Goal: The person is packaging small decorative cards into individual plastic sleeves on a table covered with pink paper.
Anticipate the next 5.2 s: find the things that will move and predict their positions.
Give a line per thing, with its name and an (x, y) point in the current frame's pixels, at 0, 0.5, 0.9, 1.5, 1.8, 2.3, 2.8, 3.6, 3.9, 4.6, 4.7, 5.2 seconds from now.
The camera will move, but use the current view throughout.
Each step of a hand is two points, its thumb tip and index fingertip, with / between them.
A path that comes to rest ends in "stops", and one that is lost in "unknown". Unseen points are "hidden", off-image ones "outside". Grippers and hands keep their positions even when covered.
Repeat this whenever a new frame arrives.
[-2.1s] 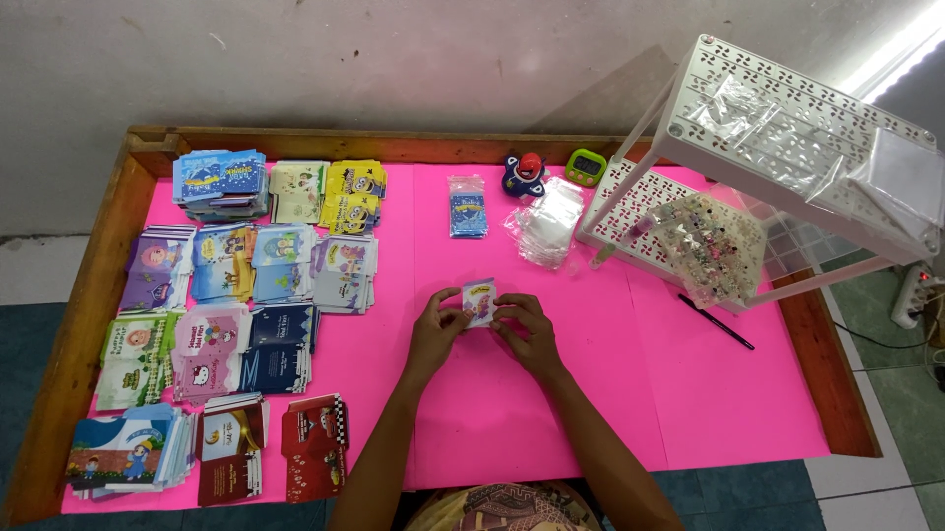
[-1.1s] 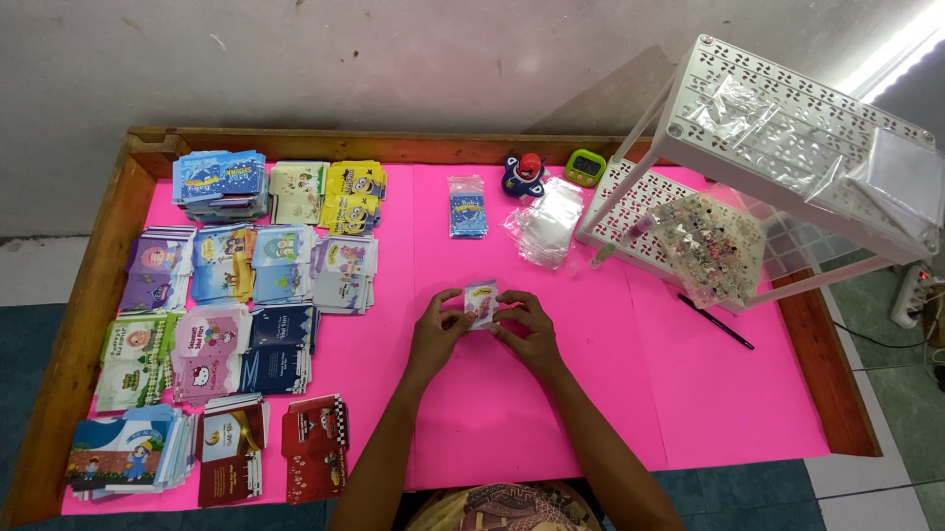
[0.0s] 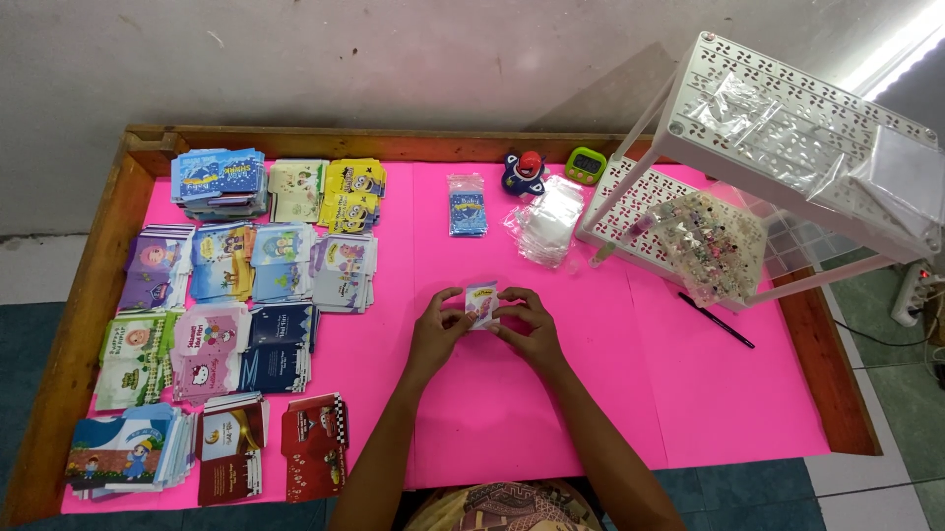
folded lavender cartoon card: (481, 307) (482, 308) (483, 309) (472, 289) (476, 293) (472, 295) (475, 295) (472, 305) (481, 318) (489, 323) (490, 324) (482, 332)
clear plastic sleeve: hidden hidden hidden hidden hidden hidden hidden hidden hidden (545, 230) (544, 235) (473, 299)
left hand: (476, 316)/(462, 292) (477, 318)/(463, 294) (478, 318)/(464, 293) (468, 305)/(451, 289) (479, 313)/(463, 294) (479, 315)/(464, 296) (478, 316)/(465, 296) (468, 303)/(454, 289) (475, 313)/(464, 294) (494, 326)/(489, 312) (491, 322)/(488, 313) (474, 307)/(477, 296)
right hand: (489, 327)/(493, 317) (491, 327)/(494, 319) (493, 323)/(496, 315) (498, 309)/(499, 310) (500, 308)/(501, 308) (499, 310)/(499, 305) (498, 309)/(506, 292) (491, 322)/(496, 312) (525, 287)/(531, 285) (530, 257)/(532, 256) (529, 261)/(534, 263) (479, 323)/(472, 320)

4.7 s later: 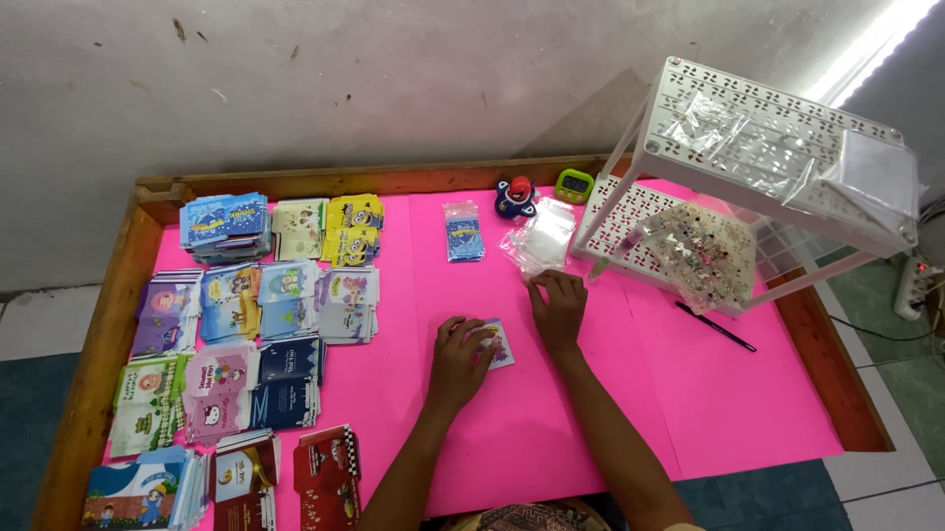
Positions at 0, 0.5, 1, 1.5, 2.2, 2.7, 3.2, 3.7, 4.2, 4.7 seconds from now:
folded lavender cartoon card: (495, 344) (487, 353) (484, 349) (487, 349) (492, 343) (498, 341) (503, 339) (496, 320) (482, 331) (478, 341)
clear plastic sleeve: (540, 254) (476, 321) (459, 326) (443, 314) (442, 315) (450, 315) (449, 315) (438, 313) (451, 308) (458, 312)
left hand: (495, 343)/(492, 334) (478, 328)/(481, 318) (451, 325)/(451, 310) (449, 332)/(446, 308) (451, 331)/(446, 309) (459, 324)/(448, 308) (456, 324)/(446, 306) (446, 320)/(435, 306) (454, 320)/(442, 305) (463, 322)/(452, 301)
right hand: (528, 280)/(533, 281) (483, 344)/(477, 342) (490, 347)/(480, 337) (489, 343)/(489, 332) (481, 364)/(485, 324) (488, 350)/(496, 322) (499, 342)/(502, 320) (496, 320)/(494, 311) (481, 331)/(480, 326) (477, 340)/(478, 333)

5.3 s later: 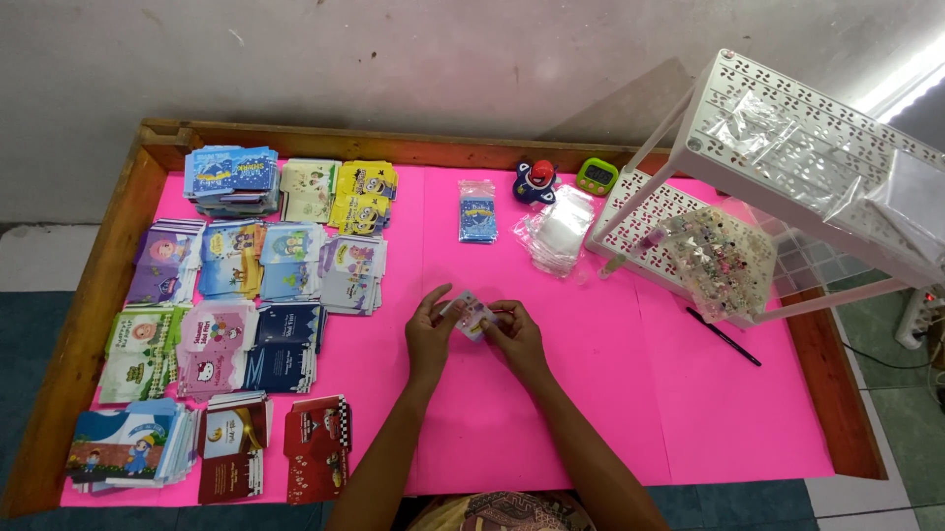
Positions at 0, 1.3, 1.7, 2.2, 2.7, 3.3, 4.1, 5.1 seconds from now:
folded lavender cartoon card: (471, 316) (477, 310) (474, 309) (479, 308) (494, 301) (472, 303) (433, 254) (441, 223)
clear plastic sleeve: (468, 313) (474, 309) (474, 311) (480, 308) (491, 303) (472, 306) (431, 249) (442, 219)
left hand: (461, 305)/(449, 286) (469, 307)/(461, 290) (467, 305)/(458, 295) (458, 303)/(454, 299) (479, 311)/(468, 302) (460, 304)/(457, 305) (447, 301)/(442, 298) (446, 301)/(442, 296)
right hand: (482, 323)/(488, 308) (487, 319)/(496, 305) (486, 316)/(488, 315) (509, 301)/(500, 306) (494, 311)/(497, 316) (485, 318)/(490, 316) (448, 268)/(457, 258) (423, 275)/(426, 246)

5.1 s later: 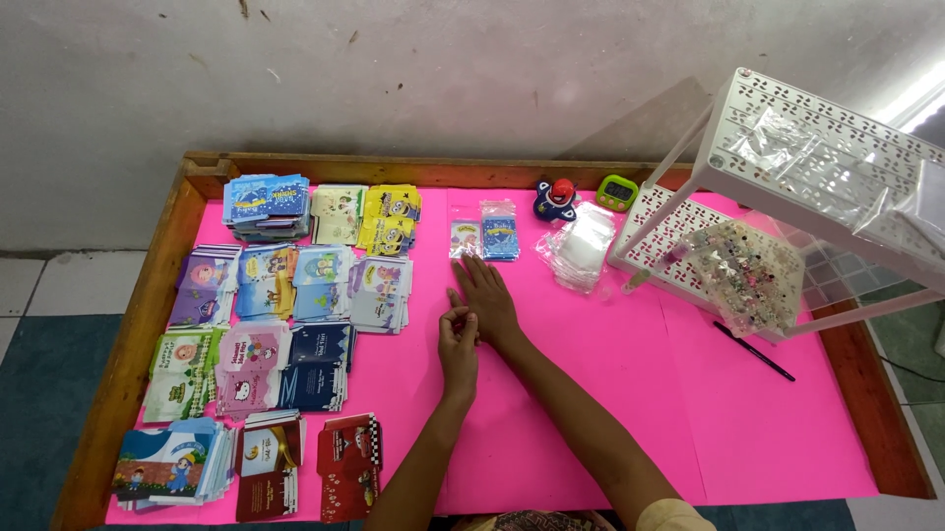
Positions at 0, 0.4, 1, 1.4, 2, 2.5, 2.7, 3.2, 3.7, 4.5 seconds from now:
lavender card with white back and flaps: (378, 294) (378, 294) (378, 294) (376, 281) (380, 281) (507, 359) (506, 360) (504, 331) (495, 316) (502, 310)
left hand: (473, 316)/(468, 311) (471, 315)/(468, 311) (431, 305)/(417, 286) (408, 289)/(403, 277) (400, 274)/(396, 264) (510, 327)/(509, 322) (510, 328)/(506, 325) (501, 312)/(471, 286) (484, 302)/(446, 282) (497, 315)/(498, 300)
right hand: (448, 292)/(451, 263) (454, 296)/(455, 271) (484, 361)/(482, 329) (486, 360)/(483, 329) (487, 359)/(486, 330) (542, 320)/(533, 310) (523, 329)/(524, 329) (536, 321)/(536, 320) (530, 326)/(525, 325) (532, 329)/(527, 325)

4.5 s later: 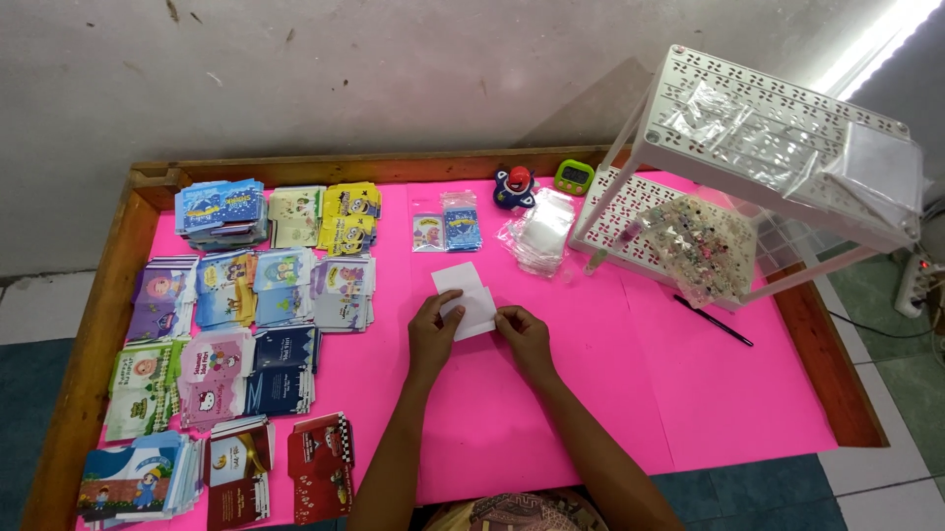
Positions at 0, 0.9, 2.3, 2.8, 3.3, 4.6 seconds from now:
lavender card with white back and flaps: (465, 301) (466, 330) stops
small glue stick: (595, 260) (604, 270) (485, 351) (496, 338) (501, 318) (489, 347)
left hand: (460, 306)/(460, 291) (451, 335)/(459, 320) stops
right hand: (497, 317)/(493, 314) (590, 273)/(607, 271) (481, 363)/(484, 352) (490, 352)/(496, 340) (492, 329)/(498, 318) (483, 362)/(486, 347)

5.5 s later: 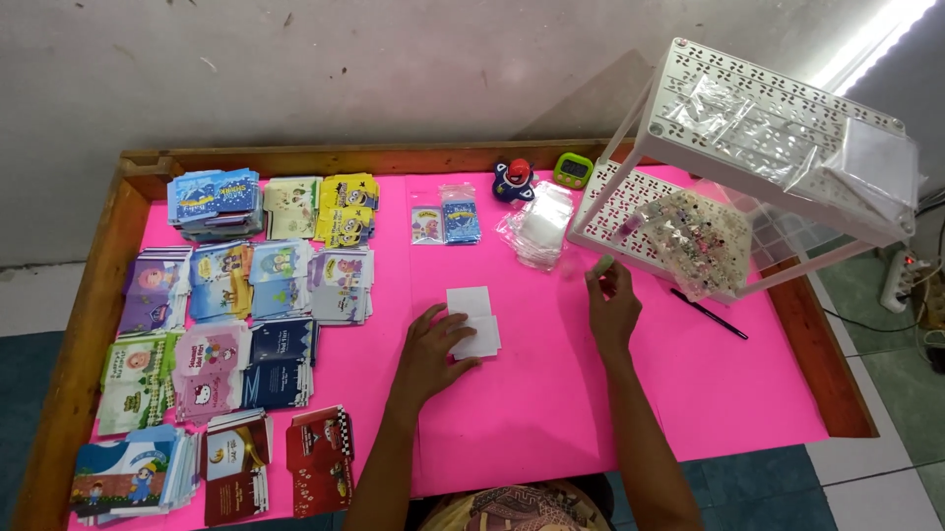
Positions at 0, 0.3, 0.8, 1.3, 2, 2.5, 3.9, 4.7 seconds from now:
lavender card with white back and flaps: (472, 322) (471, 318) (472, 318) (468, 315) (469, 318) (467, 317) (493, 352) (492, 350)
left hand: (478, 359)/(473, 332) (479, 344)/(471, 318) (466, 348)/(464, 312) (449, 348)/(457, 311) (449, 351)/(459, 311) (482, 347)/(473, 331) (473, 339)/(487, 331) (476, 340)/(484, 334)
right hand: (588, 275)/(607, 264) (586, 273)/(602, 262) (517, 335)/(523, 326) (470, 349)/(475, 345) (480, 351)/(490, 349) (504, 325)/(508, 314) (512, 335)/(498, 326) (523, 338)/(513, 334)

